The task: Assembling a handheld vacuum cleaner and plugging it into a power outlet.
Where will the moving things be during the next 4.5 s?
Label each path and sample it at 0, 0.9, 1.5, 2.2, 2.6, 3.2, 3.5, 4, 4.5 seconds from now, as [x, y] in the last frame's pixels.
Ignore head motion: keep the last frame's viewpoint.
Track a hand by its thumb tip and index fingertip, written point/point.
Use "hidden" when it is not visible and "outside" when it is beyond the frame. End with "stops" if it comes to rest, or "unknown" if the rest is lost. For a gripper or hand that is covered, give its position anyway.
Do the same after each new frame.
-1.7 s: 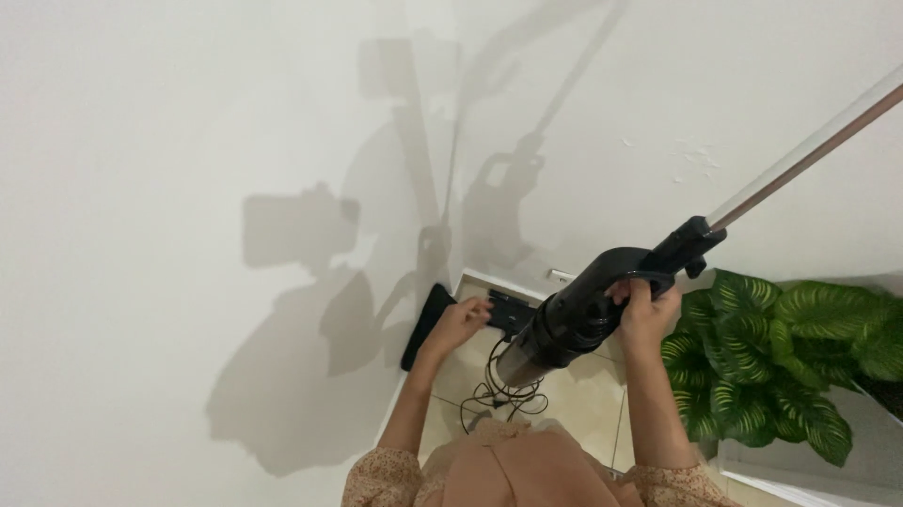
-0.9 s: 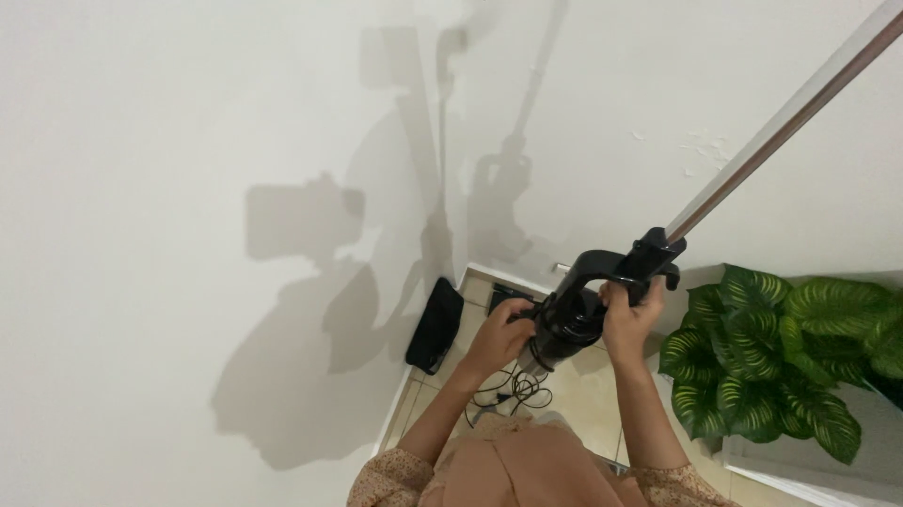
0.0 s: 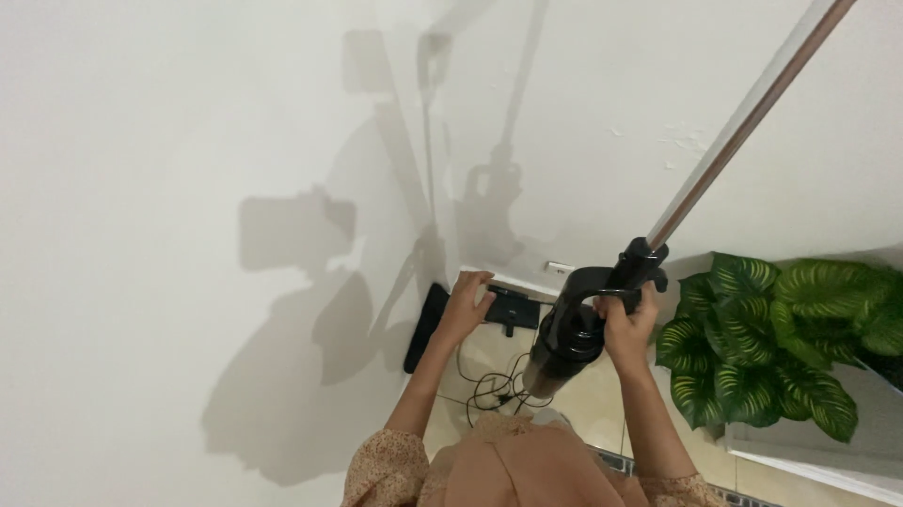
black stick vacuum cleaner: [586, 317] [591, 321] [599, 313] [565, 284] [543, 309] [528, 297] [520, 312] [426, 452] outside
black power cord with plug: [494, 384] [509, 385] [513, 377] [530, 397] [530, 397] [525, 402] [539, 391] [515, 387] [515, 387]
left hand: [492, 292]/[490, 275] [534, 345]/[536, 339] [514, 322]/[510, 293] [567, 328]/[563, 293] [560, 321]/[548, 311] [538, 318]/[529, 314] [537, 326]/[527, 329] [444, 439]/[432, 448] outside
right hand: [611, 289]/[619, 284] [616, 297]/[624, 295] [620, 301]/[627, 296] [560, 300]/[569, 289] [545, 314]/[560, 301] [539, 368]/[533, 332] [557, 415]/[558, 410] [588, 435]/[584, 428] [559, 423]/[555, 422]

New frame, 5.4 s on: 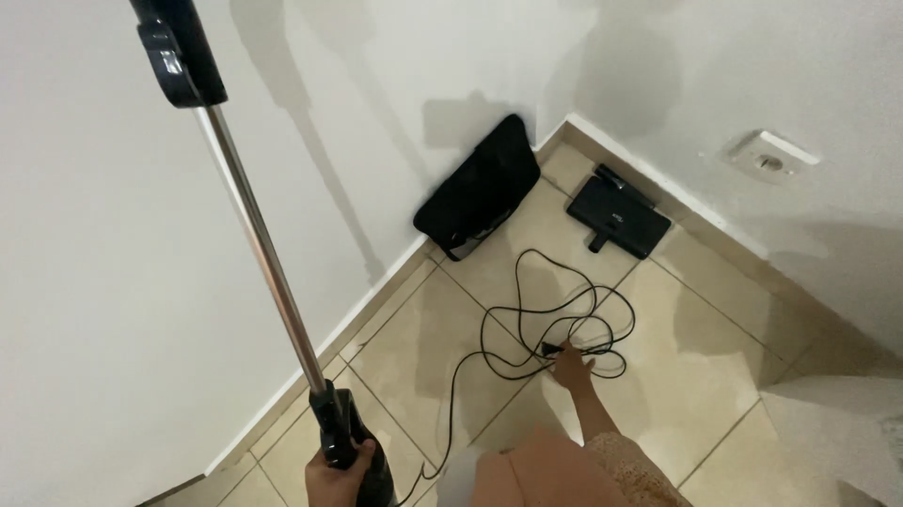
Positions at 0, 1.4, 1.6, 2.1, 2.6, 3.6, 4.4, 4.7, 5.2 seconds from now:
black stick vacuum cleaner: [343, 434] [350, 444] [339, 444] [296, 484] [440, 462] [451, 433] [393, 457] [388, 476] [474, 464]
black power cord with plug: [560, 331] [627, 326] [730, 312] [819, 306] [722, 339] [678, 390] [637, 355] [653, 376] [645, 389]
left hand: [369, 442]/[355, 449] [376, 464]/[359, 456] [366, 469]/[354, 466] outside [480, 483]/[445, 431] [489, 453]/[467, 446] [428, 483]/[417, 480] [423, 487]/[414, 423] [513, 474]/[494, 431]
right hand: [556, 366]/[559, 357] [676, 351]/[682, 355] [762, 359]/[753, 355] outside [729, 360]/[709, 363] [814, 341]/[793, 343] [810, 304]/[783, 309] [704, 325]/[690, 329] [616, 334]/[598, 351]

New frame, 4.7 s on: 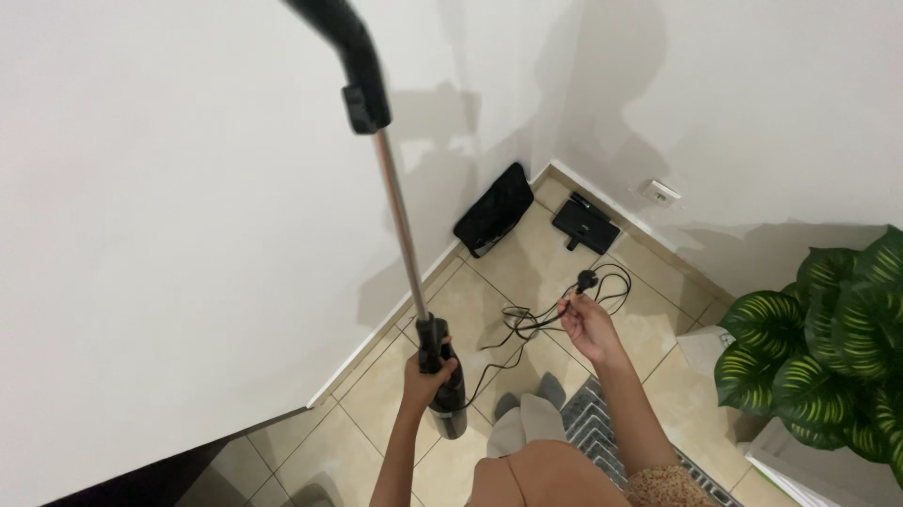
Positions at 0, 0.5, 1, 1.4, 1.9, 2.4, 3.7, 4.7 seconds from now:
black stick vacuum cleaner: [439, 361] [478, 346] [490, 335] [487, 331] [487, 340] [474, 349] [479, 344] [512, 339]
black power cord with plug: [550, 313] [537, 306] [549, 310] [546, 319] [540, 324] [538, 321] [543, 323] [570, 304]
left hand: [455, 362]/[449, 340] [493, 347]/[486, 334] [504, 344]/[497, 333] [504, 337]/[500, 333] [502, 357]/[493, 350] [485, 359]/[477, 355] [497, 354]/[489, 348] [516, 349]/[516, 331]
right hand: [575, 294]/[569, 296] [531, 292]/[525, 298] [540, 303]/[533, 306] [507, 340]/[520, 321] [539, 326]/[538, 336] [540, 311]/[531, 306] [507, 349]/[510, 327] [596, 271]/[572, 288]

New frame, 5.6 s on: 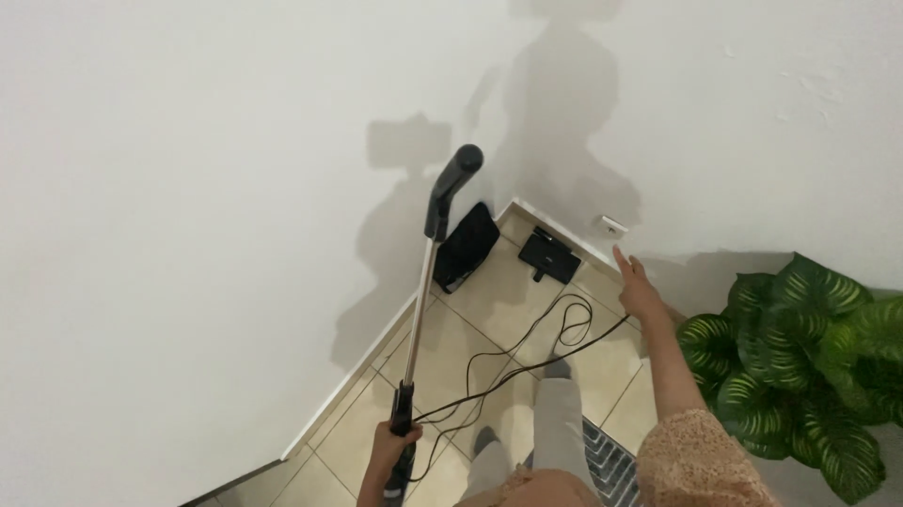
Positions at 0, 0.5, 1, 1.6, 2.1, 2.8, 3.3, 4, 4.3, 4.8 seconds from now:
black stick vacuum cleaner: [402, 425] [427, 426] [427, 416] [458, 324] [491, 291] [502, 273] [493, 271] [449, 300] [447, 312] [455, 327]
black power cord with plug: [543, 355] [538, 346] [555, 330] [561, 313] [567, 312] [569, 297] [564, 303] [551, 315] [519, 316] [519, 316]
left hand: [422, 433]/[419, 431] [442, 429]/[437, 429] [442, 417]/[439, 417] [471, 329]/[466, 328] [504, 295]/[501, 293] [515, 278]/[511, 278] [509, 280]/[504, 279] [462, 308]/[459, 306] [463, 315]/[459, 319] [473, 324]/[467, 332]
right hand: [634, 294]/[619, 246] [605, 278]/[631, 276] [597, 262]/[588, 267] [619, 248]/[605, 246] [619, 243]/[613, 246] [616, 224]/[610, 221] [599, 234]/[596, 242] [600, 230]/[602, 247] [601, 216]/[611, 223] [514, 321]/[508, 309]

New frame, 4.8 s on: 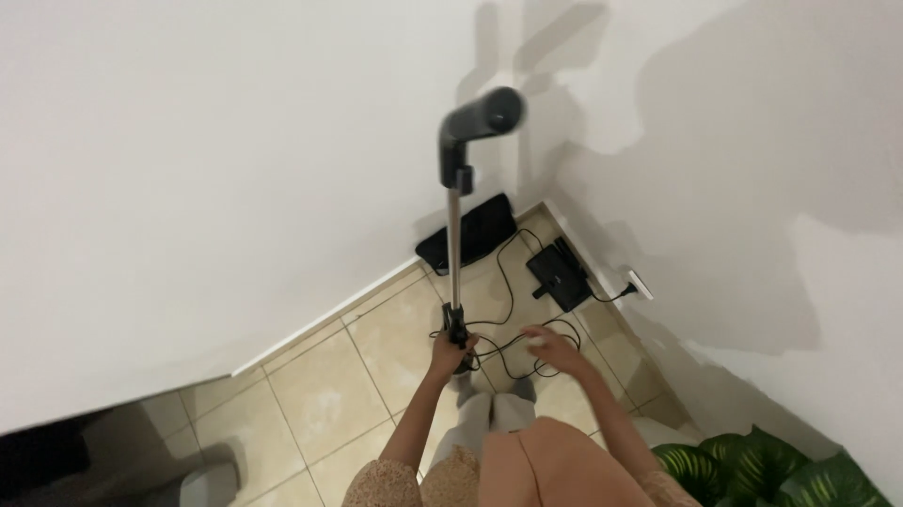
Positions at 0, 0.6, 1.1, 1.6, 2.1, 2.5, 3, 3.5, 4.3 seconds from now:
black stick vacuum cleaner: [457, 331] [406, 388] [393, 404] [407, 377] [445, 349] [419, 326] [420, 295] [423, 291] [419, 307]
narrow black crevice nozzle: [570, 259] [570, 259] [570, 259] [570, 259] [570, 259] [570, 259] [561, 252] [582, 283] [559, 277]
flat black vacuum floor head: [557, 277] [557, 277] [557, 277] [557, 277] [557, 277] [557, 277] [533, 271] [511, 279] [511, 279]
left hand: [478, 336]/[469, 341] [371, 383]/[379, 391] [320, 421]/[330, 427] [364, 426]/[361, 424] [448, 377]/[428, 326] [429, 351]/[409, 315] [426, 313]/[408, 287] [429, 309]/[411, 278] [425, 328]/[402, 287]
right hand: [524, 346]/[521, 328] [486, 416]/[501, 362] [479, 362]/[466, 361] [489, 326]/[503, 325] [472, 306]/[501, 308] [533, 317]/[539, 310] [552, 259]/[552, 247] [558, 261]/[569, 257] [527, 270]/[528, 262]

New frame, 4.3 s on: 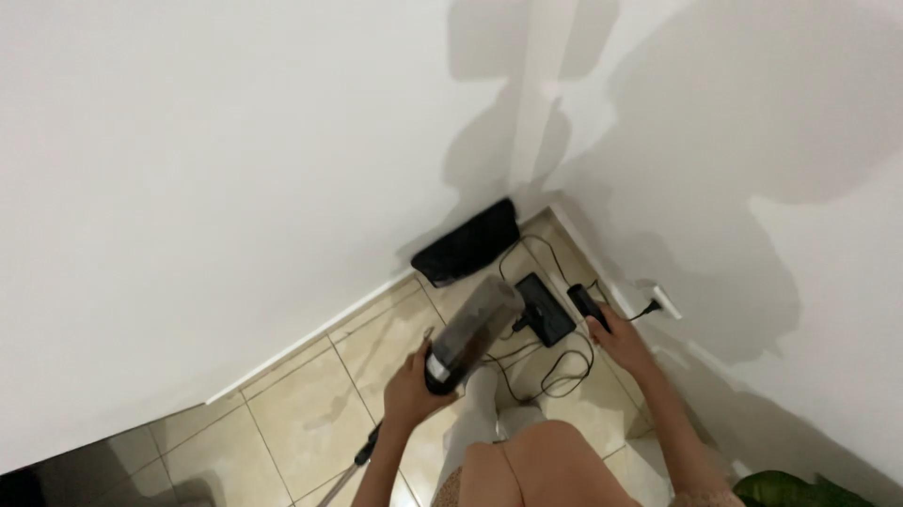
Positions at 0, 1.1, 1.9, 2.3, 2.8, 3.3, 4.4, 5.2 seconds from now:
black stick vacuum cleaner: [446, 363] [464, 465] [469, 480] [471, 468] [525, 479] [535, 501] outside outside
narrow black crevice nozzle: [593, 313] [634, 382] [645, 408] [649, 385] [765, 383] [813, 380] [870, 471] [845, 502]
left hand: [455, 394]/[423, 337] outside/[451, 435] outside/[453, 448] outside/[454, 440] outside/[504, 427] outside/[519, 445] outside/[536, 464] outside/[529, 487]
right hand: [586, 317]/[583, 305] [604, 388]/[588, 365] [615, 411]/[603, 384] [606, 404]/[594, 375] [757, 316]/[714, 312] [783, 314]/[757, 356] [873, 350]/[825, 403] [812, 376]/[793, 427]

